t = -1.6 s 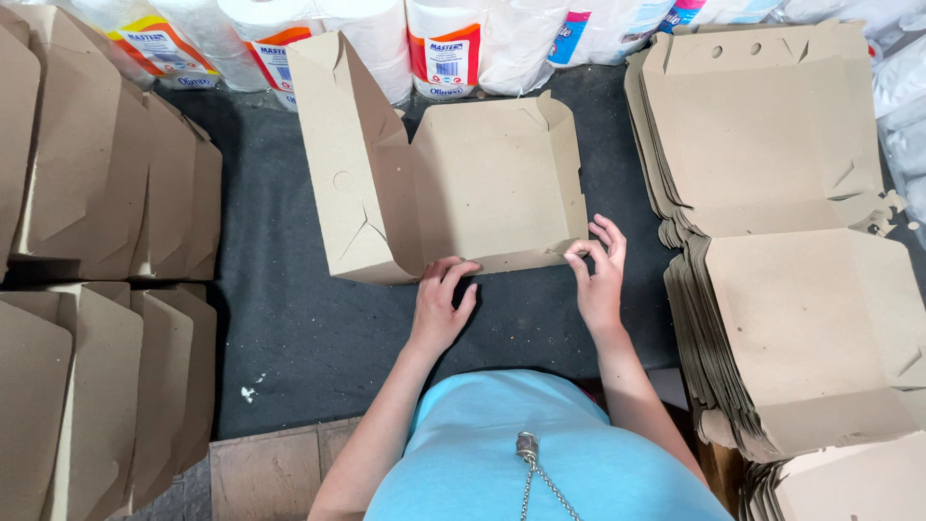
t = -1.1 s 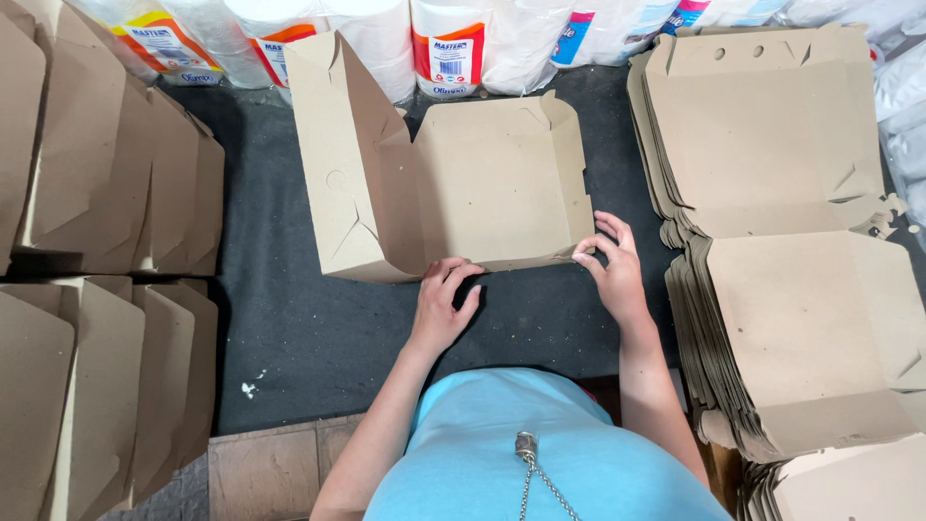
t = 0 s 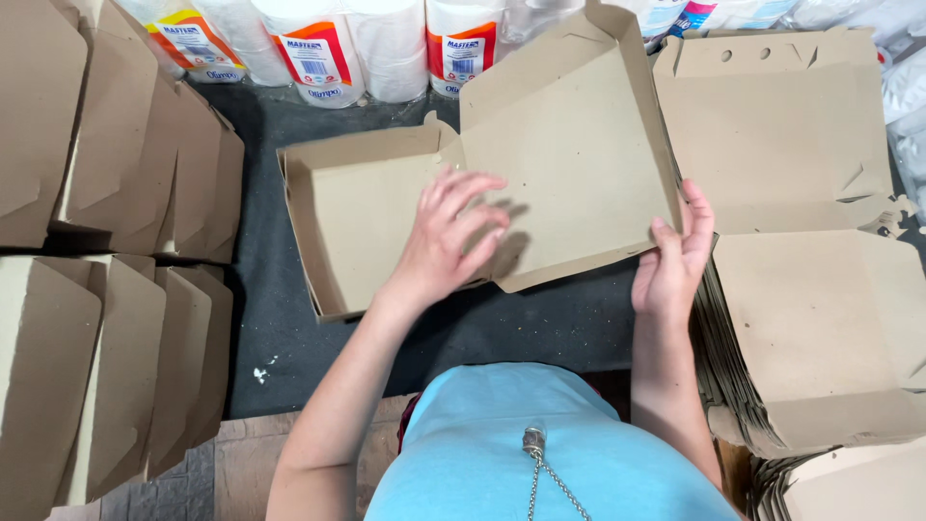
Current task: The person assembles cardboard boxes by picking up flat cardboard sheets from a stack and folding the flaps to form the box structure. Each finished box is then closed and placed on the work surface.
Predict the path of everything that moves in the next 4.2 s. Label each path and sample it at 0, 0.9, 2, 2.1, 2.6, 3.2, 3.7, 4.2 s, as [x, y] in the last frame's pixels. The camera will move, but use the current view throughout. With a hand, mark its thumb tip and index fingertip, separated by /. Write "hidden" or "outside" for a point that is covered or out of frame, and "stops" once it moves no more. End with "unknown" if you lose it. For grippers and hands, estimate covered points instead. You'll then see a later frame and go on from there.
brown cardboard clamshell box: [477, 174] [438, 84] [412, 169] [411, 172] [414, 180] [415, 178] [530, 166] [560, 162]
left hand: [501, 230]/[505, 226] [242, 94]/[266, 14] [440, 306]/[444, 273] [443, 303]/[442, 267] [465, 297]/[448, 257] [455, 295]/[456, 281] [469, 305]/[479, 282] [463, 270]/[473, 266]
right hand: [664, 225]/[691, 195] [682, 272]/[703, 223] [551, 234]/[561, 229] [551, 235]/[563, 231] [548, 226]/[564, 225] [536, 225]/[555, 225] [639, 216]/[660, 219] [518, 283]/[518, 272]

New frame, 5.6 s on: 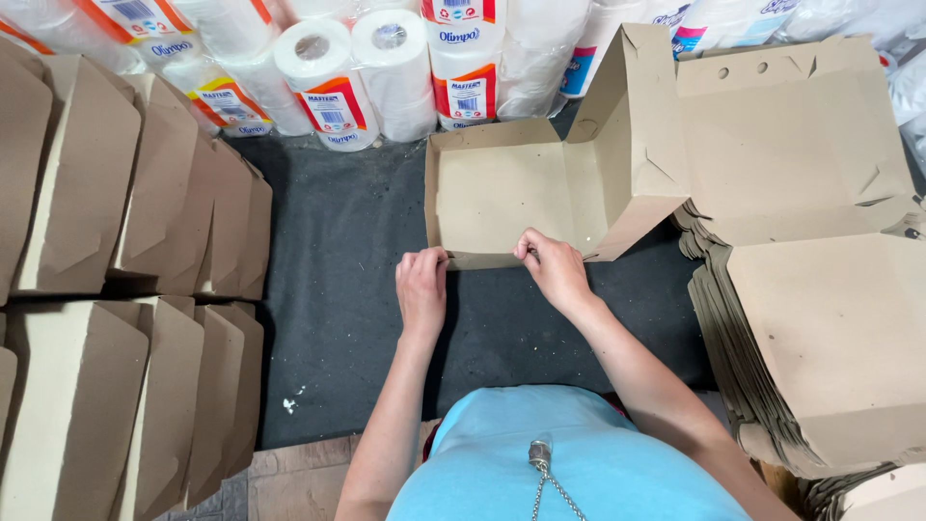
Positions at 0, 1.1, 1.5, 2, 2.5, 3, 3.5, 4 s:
brown cardboard clamshell box: [564, 174] [564, 179] [531, 180] [540, 240] [529, 241] [535, 237] [527, 240] [525, 240]
left hand: [444, 260]/[444, 263] [429, 242]/[394, 241] [444, 196]/[405, 128] [482, 325]/[476, 274] [464, 310]/[458, 294] [457, 309]/[443, 283] [438, 296]/[441, 295] [431, 285]/[432, 273]
right hand: [524, 258]/[521, 257] [513, 289]/[511, 289] [677, 243]/[702, 220] [669, 278]/[632, 266] [586, 286]/[603, 271] [625, 276]/[622, 253] [606, 287]/[618, 256] [608, 292]/[622, 262]

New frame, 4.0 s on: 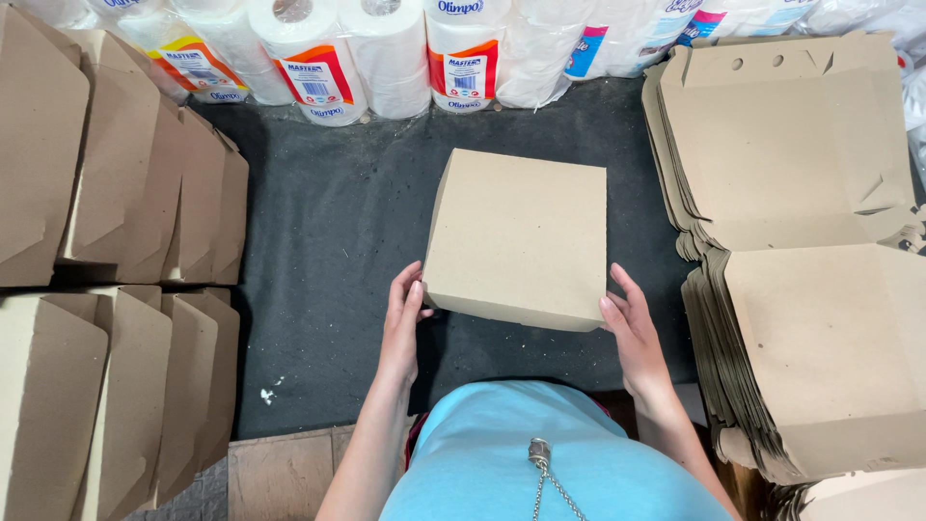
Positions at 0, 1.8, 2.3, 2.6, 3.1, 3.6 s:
right hand: [602, 300]/[617, 266] [606, 269]/[586, 222] [648, 264]/[629, 226] [660, 262]/[642, 229] [758, 205]/[759, 187] [685, 204]/[711, 186]

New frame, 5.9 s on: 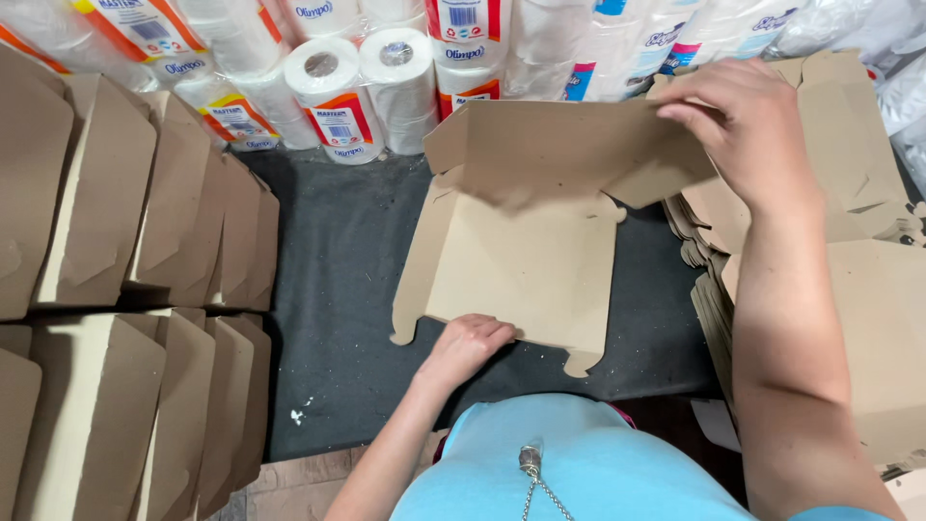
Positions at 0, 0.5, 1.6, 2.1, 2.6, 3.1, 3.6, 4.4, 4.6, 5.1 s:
brown cardboard clamshell box with vent holes: [528, 210] [501, 175] [501, 171] [498, 172] [498, 174] [501, 173] [501, 183] [599, 194] [611, 205] [612, 204]
left hand: [502, 332]/[509, 334] [535, 301]/[544, 290] [530, 315]/[537, 311] [402, 342]/[413, 312] [436, 307]/[437, 303] [458, 301]/[455, 301] [522, 339]/[514, 302] [488, 301]/[499, 287] [501, 288]/[507, 289] [506, 298]/[510, 286]
right hand: [664, 102]/[663, 97] [648, 253]/[622, 240] [561, 300]/[566, 298] [565, 299]/[574, 294] [561, 297]/[573, 297] [561, 298]/[573, 298] [548, 318]/[548, 301] [682, 256]/[679, 248] [664, 271]/[683, 259] [588, 274]/[587, 279]

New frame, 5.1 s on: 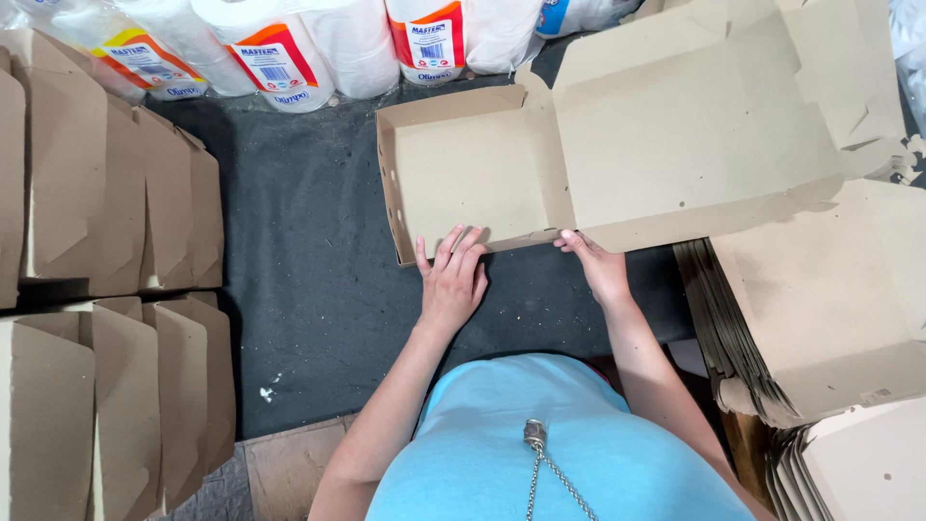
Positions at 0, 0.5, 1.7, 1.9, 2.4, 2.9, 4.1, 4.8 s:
brown cardboard clamshell box with vent holes: [593, 156] [580, 156] [537, 170] [449, 187] [410, 200] [429, 178] [426, 175] [420, 176]
left hand: [480, 264]/[484, 252] [479, 265]/[484, 251] [421, 261]/[430, 259] [346, 272]/[357, 274] [468, 305]/[472, 280] [457, 261]/[453, 251] stops
right hand: [568, 234]/[566, 237] [551, 231]/[551, 243] [559, 241]/[555, 230] [634, 225]/[620, 212] [605, 223]/[608, 203] [614, 245]/[617, 217] [586, 243]/[595, 210] [564, 242]/[587, 211]

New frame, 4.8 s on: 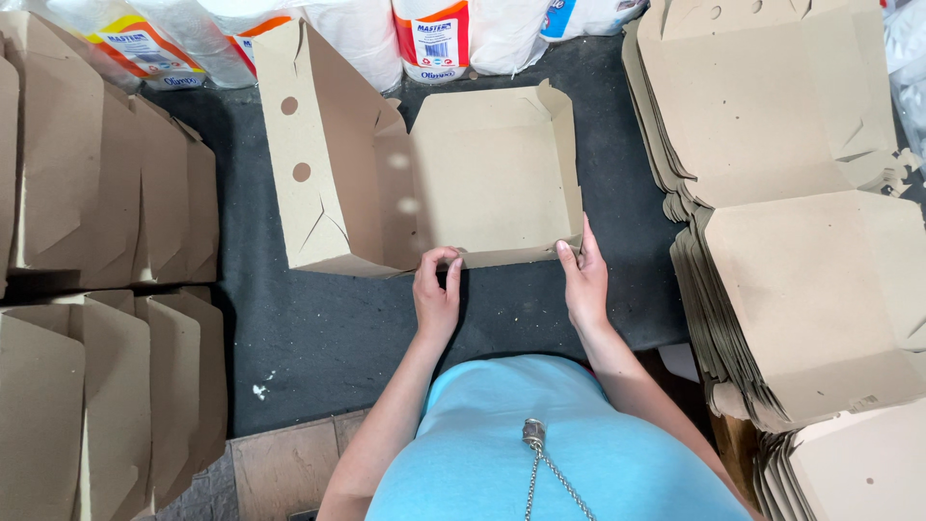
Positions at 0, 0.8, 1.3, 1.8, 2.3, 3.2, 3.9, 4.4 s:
brown cardboard clamshell box with vent holes: [420, 174] [436, 180] [485, 188] [492, 170] [420, 114] [421, 180] [420, 171] [501, 190]
left hand: [457, 260]/[453, 258] [478, 233]/[479, 224] [480, 90]/[486, 58] [487, 48]/[498, 22] [246, 163]/[234, 93] [443, 292]/[445, 262] [455, 288]/[466, 257] [465, 323]/[496, 305]
right hand: [562, 244]/[586, 213] [612, 221]/[646, 191] [644, 241]/[702, 185] [665, 241]/[747, 173] [531, 302]/[538, 233] [515, 241]/[521, 238] [505, 237]/[508, 235] [602, 236]/[608, 243]

